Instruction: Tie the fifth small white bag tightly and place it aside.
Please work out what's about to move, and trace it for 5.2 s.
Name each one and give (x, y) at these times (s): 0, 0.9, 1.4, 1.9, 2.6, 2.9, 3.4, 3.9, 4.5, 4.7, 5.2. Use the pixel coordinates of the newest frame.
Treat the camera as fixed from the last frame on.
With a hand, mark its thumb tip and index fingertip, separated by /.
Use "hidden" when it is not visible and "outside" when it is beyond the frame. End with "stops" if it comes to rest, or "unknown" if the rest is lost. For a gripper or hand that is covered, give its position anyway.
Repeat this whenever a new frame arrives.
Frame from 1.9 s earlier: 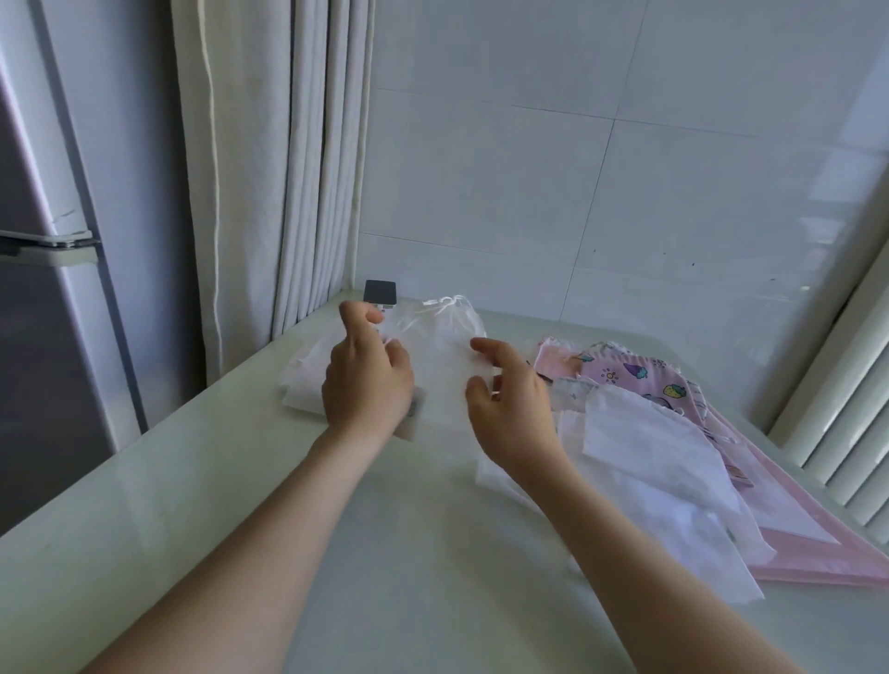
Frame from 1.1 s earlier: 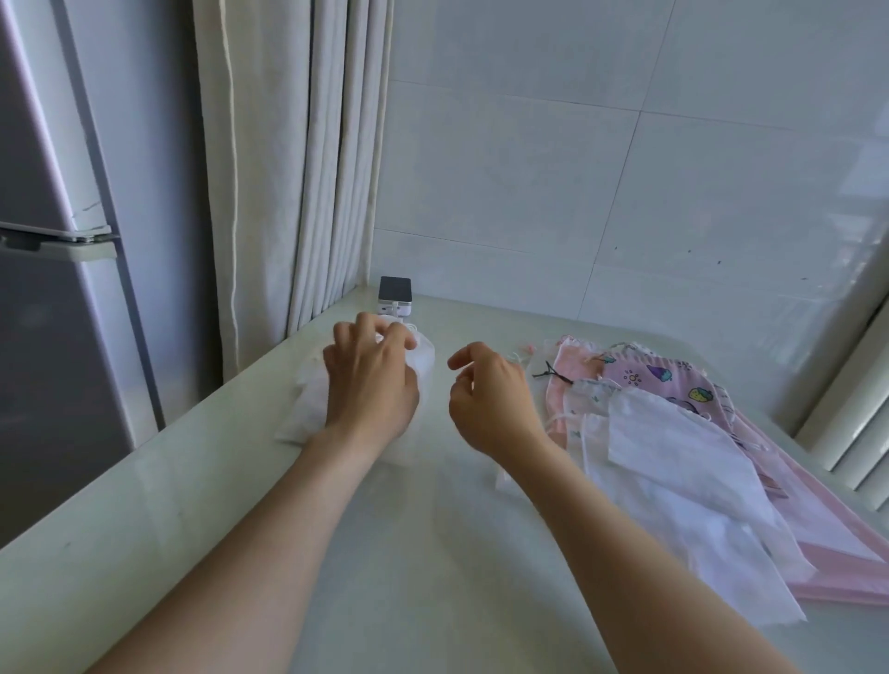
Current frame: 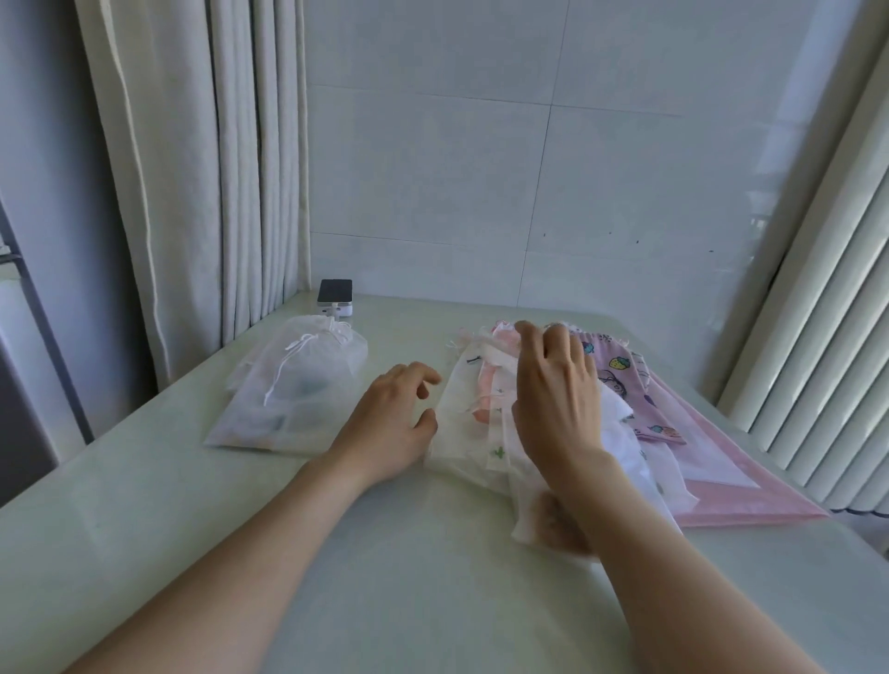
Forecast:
small white drawstring bag with pale contents: (613, 425) (428, 392) (433, 387) (422, 385) (416, 392) (423, 386) (438, 399) (450, 402) (437, 407) (438, 419) (438, 416)
left hand: (431, 411)/(436, 378) (395, 376)/(395, 377) (367, 352)/(376, 358) (351, 348)/(349, 373) (315, 355)/(341, 365) (339, 328)/(353, 348) (410, 388)/(392, 375) (421, 397)/(424, 388) (418, 430)/(442, 448) (402, 412)/(428, 411) (425, 385)/(396, 409)
right hand: (556, 390)/(533, 341) (445, 397)/(459, 354) (495, 362)/(498, 398) (551, 346)/(514, 345) (497, 386)/(521, 415) (515, 354)/(506, 374) (496, 365)/(487, 379) (493, 371)/(484, 369) (463, 415)/(445, 419) (468, 413)/(449, 400) (469, 405)/(469, 348)

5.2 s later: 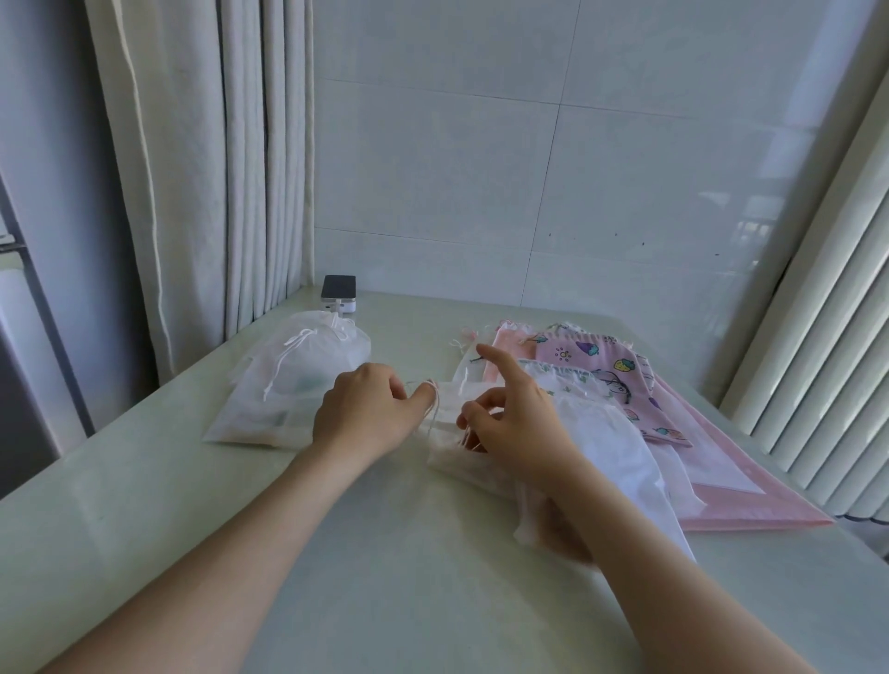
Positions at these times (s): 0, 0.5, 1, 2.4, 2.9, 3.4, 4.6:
small white drawstring bag with pale contents: (444, 414) (451, 421) (445, 414) (466, 419) (438, 409) (446, 408) (451, 417)
left hand: (430, 383)/(401, 407) (441, 391)/(451, 421) (418, 355)/(422, 376) (456, 404)/(462, 424) (436, 424)/(425, 377) (452, 413)/(460, 383) (441, 381)/(441, 419)
right hand: (475, 403)/(476, 347) (476, 402)/(463, 398) (452, 422)/(446, 427) (454, 417)/(445, 381) (455, 398)/(449, 402) (468, 377)/(461, 404) (474, 381)/(455, 378)

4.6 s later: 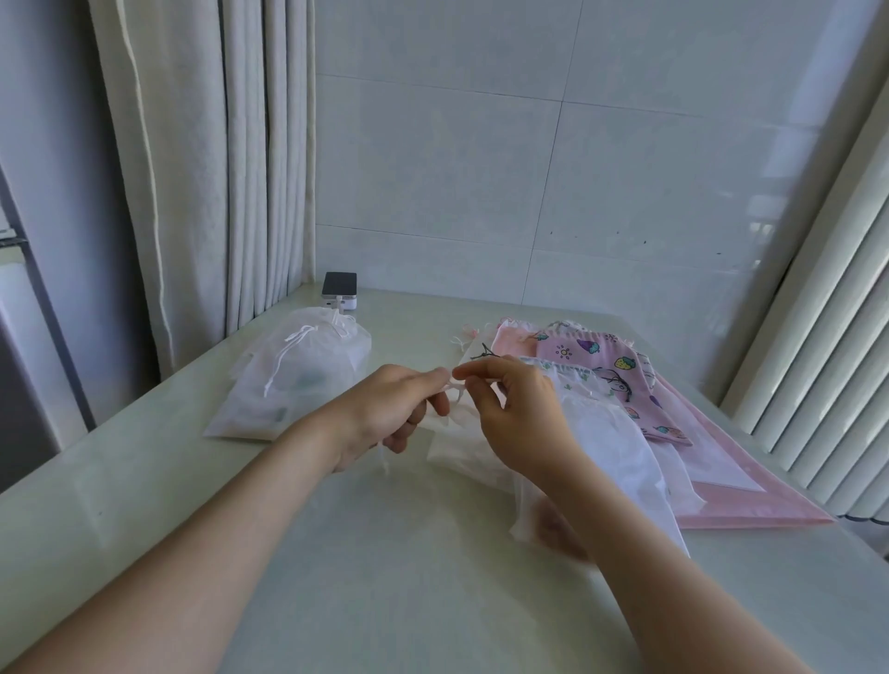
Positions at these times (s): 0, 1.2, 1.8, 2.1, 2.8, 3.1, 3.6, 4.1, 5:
small white drawstring bag with pale contents: (451, 414) (448, 414) (450, 414) (445, 425) (451, 433) (455, 436) (472, 433) (476, 441) (458, 436)
left hand: (441, 378)/(441, 415) (433, 374)/(412, 404) (439, 345)/(429, 385) (432, 345)/(428, 377) (447, 373)/(444, 400) (461, 386)/(455, 401) (456, 411)/(456, 425) (475, 423)/(466, 438) (458, 396)/(467, 409)
right hand: (475, 377)/(456, 375) (464, 382)/(471, 400) (474, 391)/(490, 405) (455, 393)/(478, 411) (458, 387)/(456, 407) (477, 390)/(475, 401) (490, 383)/(482, 364) (497, 349)/(491, 337) (461, 402)/(453, 403)

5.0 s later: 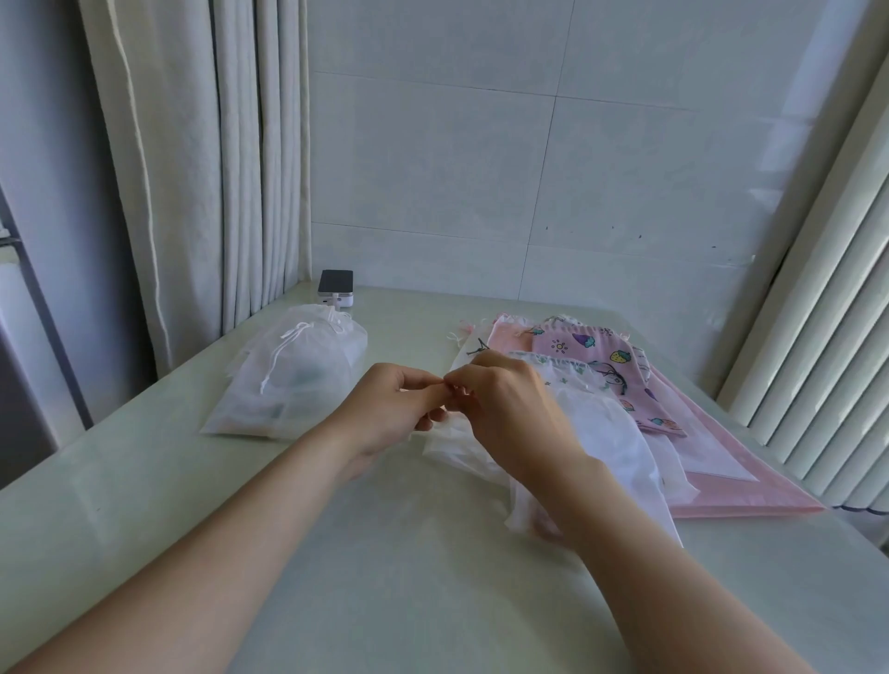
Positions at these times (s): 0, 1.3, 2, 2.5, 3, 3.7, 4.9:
small white drawstring bag with pale contents: (453, 429) (461, 419) (452, 409) (448, 409) (455, 414) (464, 392) (354, 331)
left hand: (453, 389)/(462, 403) (457, 397)/(457, 381) (418, 357)/(413, 378) (426, 367)/(424, 384) (431, 397)/(404, 413) (434, 385)/(412, 404) (348, 301)/(318, 283)
right hand: (456, 396)/(448, 397) (463, 384)/(452, 398) (465, 372)/(461, 389) (468, 383)/(464, 379) (486, 385)/(492, 390) (517, 368)/(509, 358) (422, 381)/(403, 317)

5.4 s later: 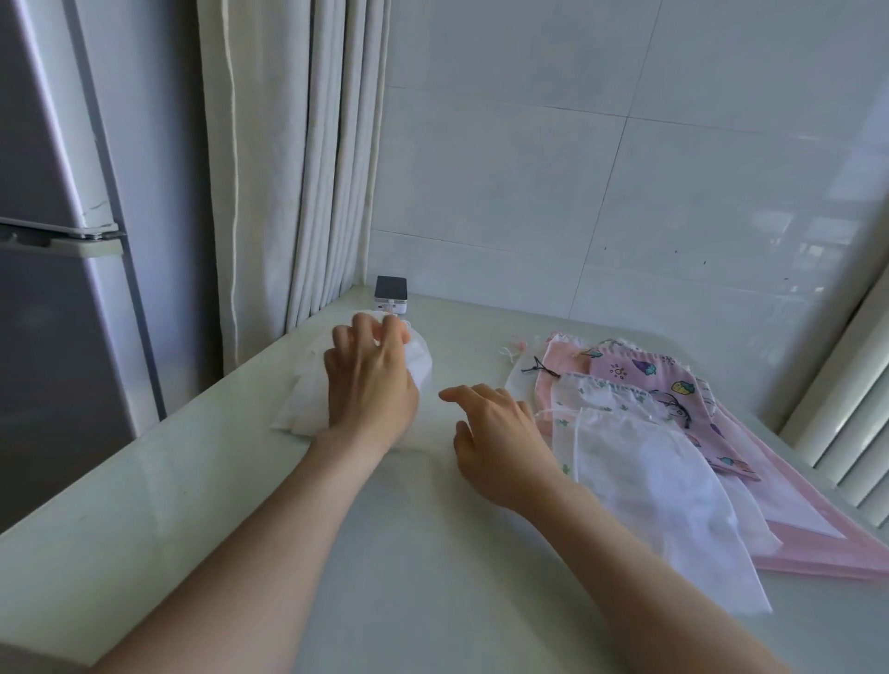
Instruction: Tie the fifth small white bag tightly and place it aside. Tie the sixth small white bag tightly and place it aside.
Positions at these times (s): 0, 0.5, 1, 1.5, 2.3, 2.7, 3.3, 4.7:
small white drawstring bag with pale contents: (408, 382) (402, 405) stops
small white drawstring bag with brown contents: (658, 500) (658, 500) (664, 490) (537, 426) (513, 365) (507, 396) (497, 396) (505, 388)
left hand: (387, 373)/(397, 341) (469, 412)/(475, 405) (498, 436)/(509, 441) (501, 376)/(507, 400) (469, 363)/(488, 357) (464, 402)/(450, 391) (441, 393)/(434, 361) (451, 374)/(430, 407)
right hand: (467, 424)/(443, 389) (552, 421)/(554, 403) (602, 413)/(597, 402) (570, 363)/(563, 325) (562, 414)/(534, 376) (579, 388)/(552, 397) (575, 406)/(553, 382) (575, 402)/(553, 384)

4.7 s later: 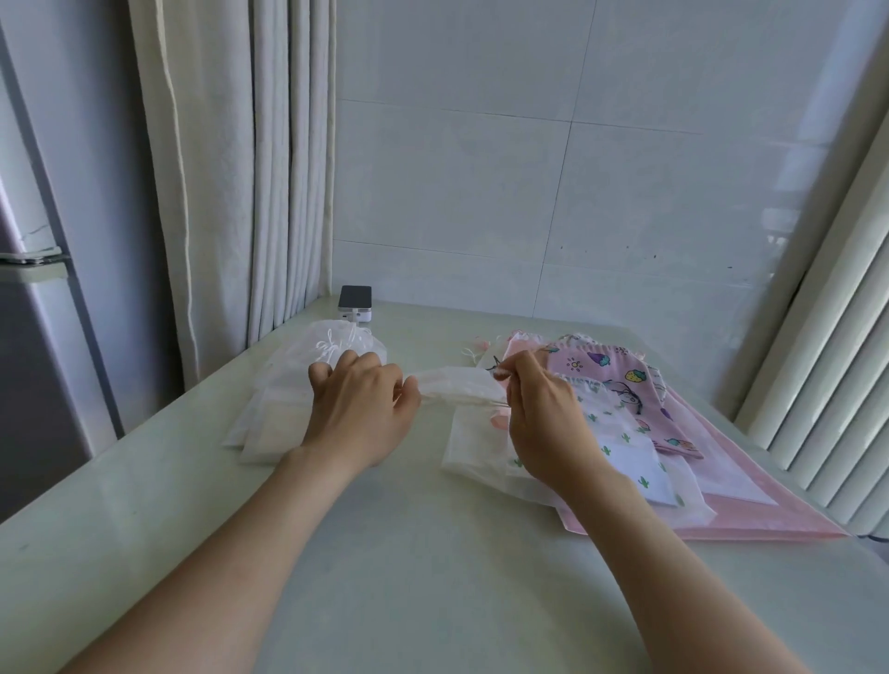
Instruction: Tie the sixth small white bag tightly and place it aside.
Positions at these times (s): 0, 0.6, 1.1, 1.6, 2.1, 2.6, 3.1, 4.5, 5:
small white drawstring bag with brown contents: (454, 386) (448, 392) (454, 394) (460, 403) (459, 402) (442, 403) (448, 403) stops
left hand: (404, 377)/(384, 410) (349, 381)/(354, 402) (393, 375)/(391, 386) (422, 398)/(434, 415) (412, 395)/(423, 406) (407, 398)/(385, 382) (416, 386)/(419, 379) (423, 380)/(422, 402) (428, 381)/(435, 392)
right hand: (524, 395)/(502, 379) (495, 395)/(481, 374) (503, 408)/(495, 374) (477, 433)/(455, 430) (471, 434)/(443, 436) (481, 412)/(471, 407) (486, 397)/(466, 389) (482, 434)/(461, 438) (495, 393)/(470, 386)

